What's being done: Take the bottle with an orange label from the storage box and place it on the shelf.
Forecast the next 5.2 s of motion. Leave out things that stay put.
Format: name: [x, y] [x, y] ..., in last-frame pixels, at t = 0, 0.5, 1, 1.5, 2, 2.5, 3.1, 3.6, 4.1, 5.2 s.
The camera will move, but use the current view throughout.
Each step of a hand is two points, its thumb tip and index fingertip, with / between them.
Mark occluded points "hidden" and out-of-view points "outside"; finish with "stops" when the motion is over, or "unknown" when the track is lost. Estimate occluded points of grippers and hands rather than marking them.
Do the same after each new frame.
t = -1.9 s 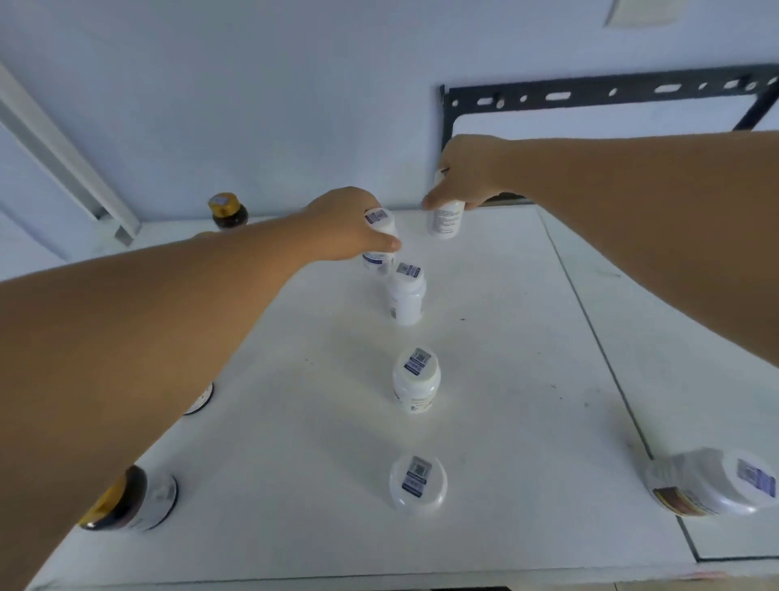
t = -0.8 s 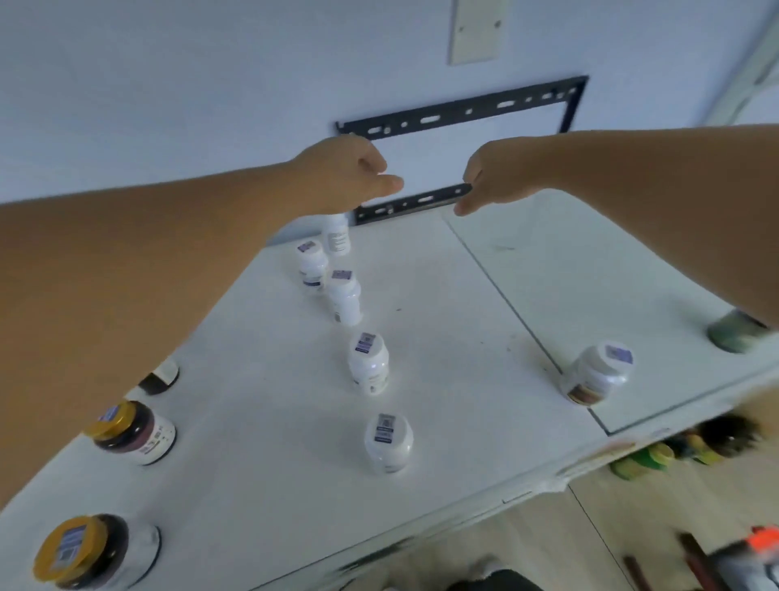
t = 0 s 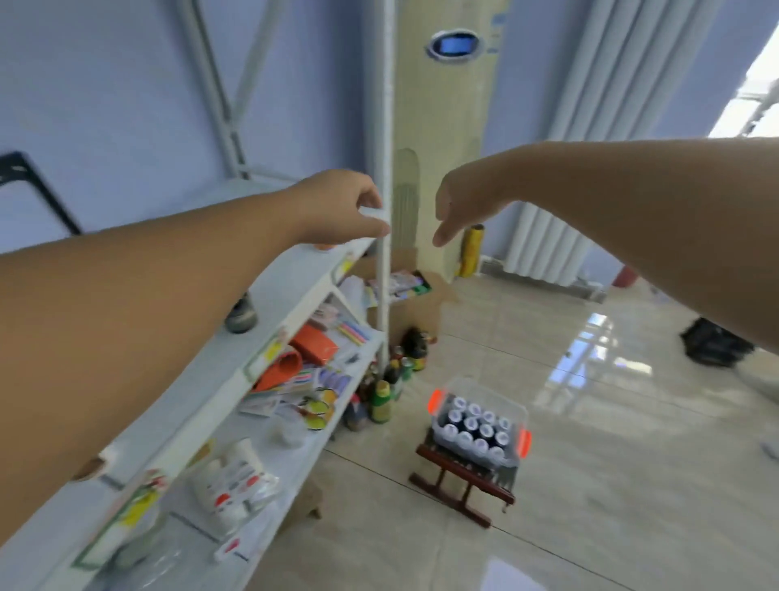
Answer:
white bottle with orange and blue label: [449, 434] [449, 434] [449, 434] [449, 434] hidden hidden [460, 360] [456, 241] [376, 139] [235, 187]
white bottle with orange and blue label: [464, 441] [464, 441] [464, 441] [464, 441] [464, 441] [471, 411] [481, 368] [478, 234] [408, 122] [283, 175]
left hand: [390, 229]/[378, 208] [479, 295]/[471, 284] [483, 341]/[477, 339] [462, 402]/[460, 395] [458, 433]/[458, 430] [455, 427]/[458, 427] [465, 356]/[464, 352] [464, 230]/[457, 231] [388, 120]/[381, 123] [239, 172]/[235, 172]
right hand: [429, 245]/[460, 232] [534, 315]/[550, 310] [531, 369]/[546, 379] [490, 423]/[499, 425] [463, 435]/[466, 433] [467, 435]/[469, 432] [480, 356]/[488, 355] [473, 223]/[480, 220] [403, 105]/[416, 111] [272, 165]/[279, 163]

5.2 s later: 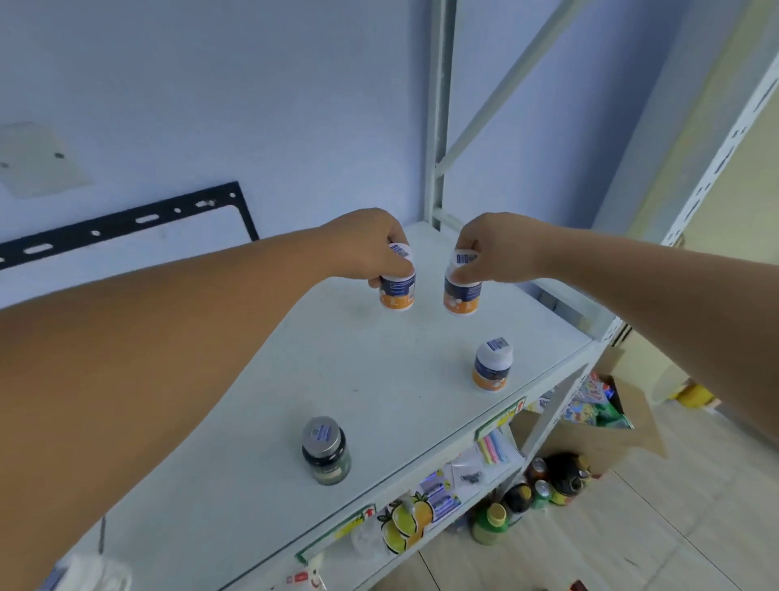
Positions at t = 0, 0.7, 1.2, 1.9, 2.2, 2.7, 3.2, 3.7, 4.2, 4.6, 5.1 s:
white bottle with orange and blue label: [397, 279] [427, 289] stops
white bottle with orange and blue label: [463, 284] [458, 322] stops
left hand: [405, 270]/[403, 265] [434, 291]/[419, 282] [481, 253]/[471, 237] outside outside outside outside outside outside outside outside
right hand: [453, 268]/[465, 262] [461, 321]/[459, 305] [555, 302]/[580, 291] outside outside outside outside outside outside outside outside

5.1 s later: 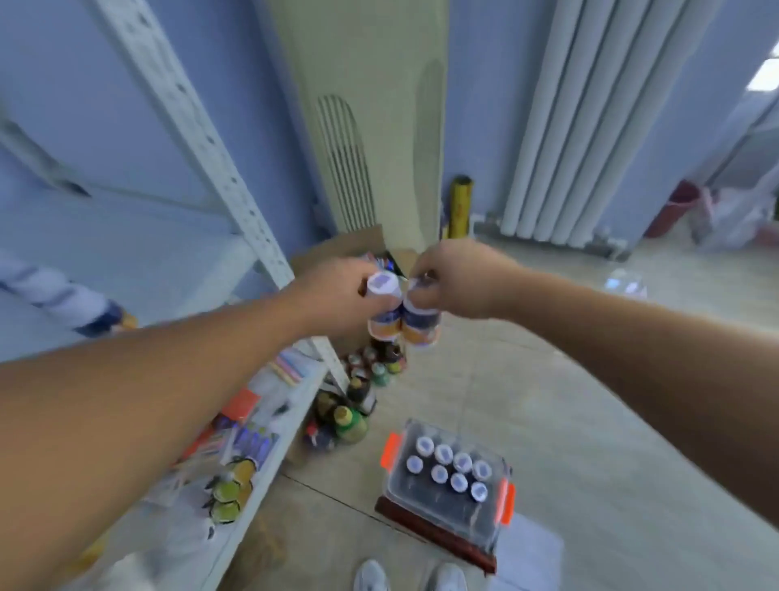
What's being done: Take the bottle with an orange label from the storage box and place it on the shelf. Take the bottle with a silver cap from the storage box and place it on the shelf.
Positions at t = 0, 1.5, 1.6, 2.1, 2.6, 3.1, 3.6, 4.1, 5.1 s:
white bottle with orange and blue label: [383, 306] outside outside stops
white bottle with orange and blue label: [421, 313] outside outside outside stops
left hand: [401, 295]/[374, 302] outside outside outside outside [241, 263]/[255, 256] [400, 434]/[402, 429] [424, 480]/[424, 471] [430, 478]/[442, 472]
right hand: [415, 295]/[432, 293] outside outside outside outside [308, 266]/[350, 259] [488, 449]/[509, 456] [472, 493]/[476, 491] [472, 490]/[471, 488]

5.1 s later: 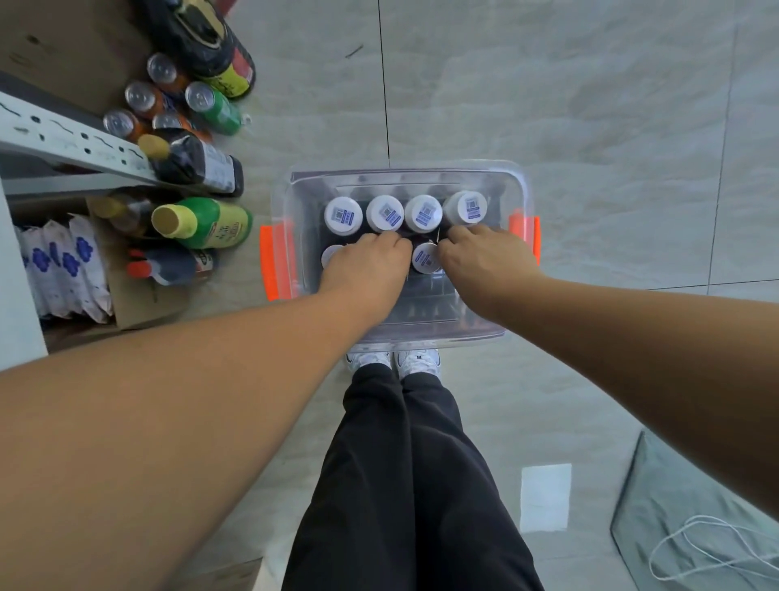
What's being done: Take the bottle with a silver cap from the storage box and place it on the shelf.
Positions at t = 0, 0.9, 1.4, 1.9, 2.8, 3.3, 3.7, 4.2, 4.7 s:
right hand: [459, 256]/[454, 252] outside unknown

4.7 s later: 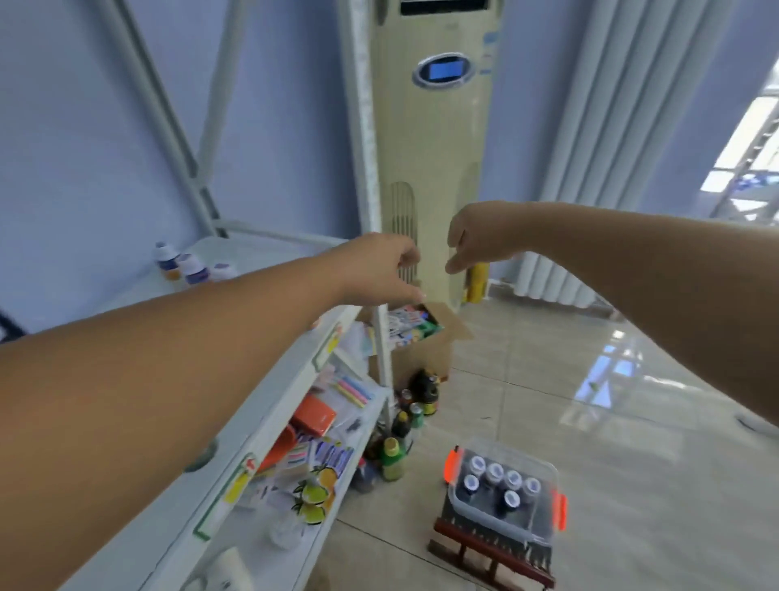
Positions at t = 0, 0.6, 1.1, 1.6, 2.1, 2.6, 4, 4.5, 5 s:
dark bottle with silver cap: [469, 486] [469, 486] [469, 486] [476, 488] [484, 489] [491, 490] [244, 203] outside outside
dark bottle with silver cap: [509, 502] [509, 502] [509, 502] [509, 502] [504, 504] [506, 500] [315, 175] outside outside
left hand: [426, 297]/[415, 260] [526, 419]/[514, 396] [493, 472]/[483, 462] [475, 489]/[478, 484] [466, 493]/[472, 489] [490, 502]/[489, 487] [259, 211]/[239, 201] outside outside
right hand: [441, 268]/[460, 253] [586, 407]/[622, 402] [532, 480]/[547, 479] [512, 503]/[512, 488] [508, 511]/[504, 503] [502, 506]/[505, 496] [300, 178]/[324, 176] outside/[32, 229] outside/[5, 266]

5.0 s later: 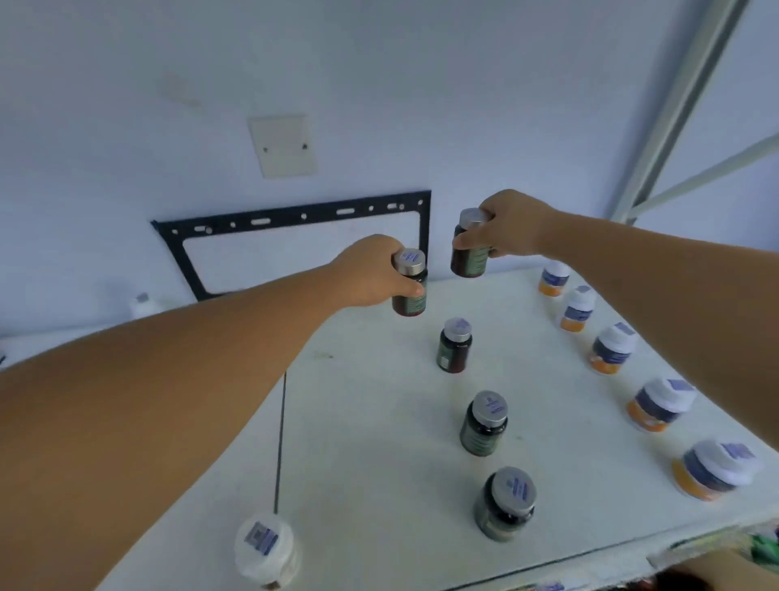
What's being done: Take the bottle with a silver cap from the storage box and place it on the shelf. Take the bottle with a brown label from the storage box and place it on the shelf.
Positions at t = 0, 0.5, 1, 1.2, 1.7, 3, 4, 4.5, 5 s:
dark bottle with silver cap: [409, 283] [430, 310] [428, 313] [428, 313] hidden hidden hidden hidden hidden
dark bottle with silver cap: [471, 244] [450, 281] [450, 281] [450, 281] hidden hidden hidden hidden hidden
left hand: [422, 291]/[404, 280] [438, 323]/[428, 310] [437, 293]/[416, 272] [457, 285]/[446, 263] [758, 444]/[753, 379] outside outside outside outside
right hand: [453, 244]/[484, 241] [438, 282]/[455, 277] [459, 269]/[484, 259] [518, 278]/[548, 283] outside outside outside outside outside

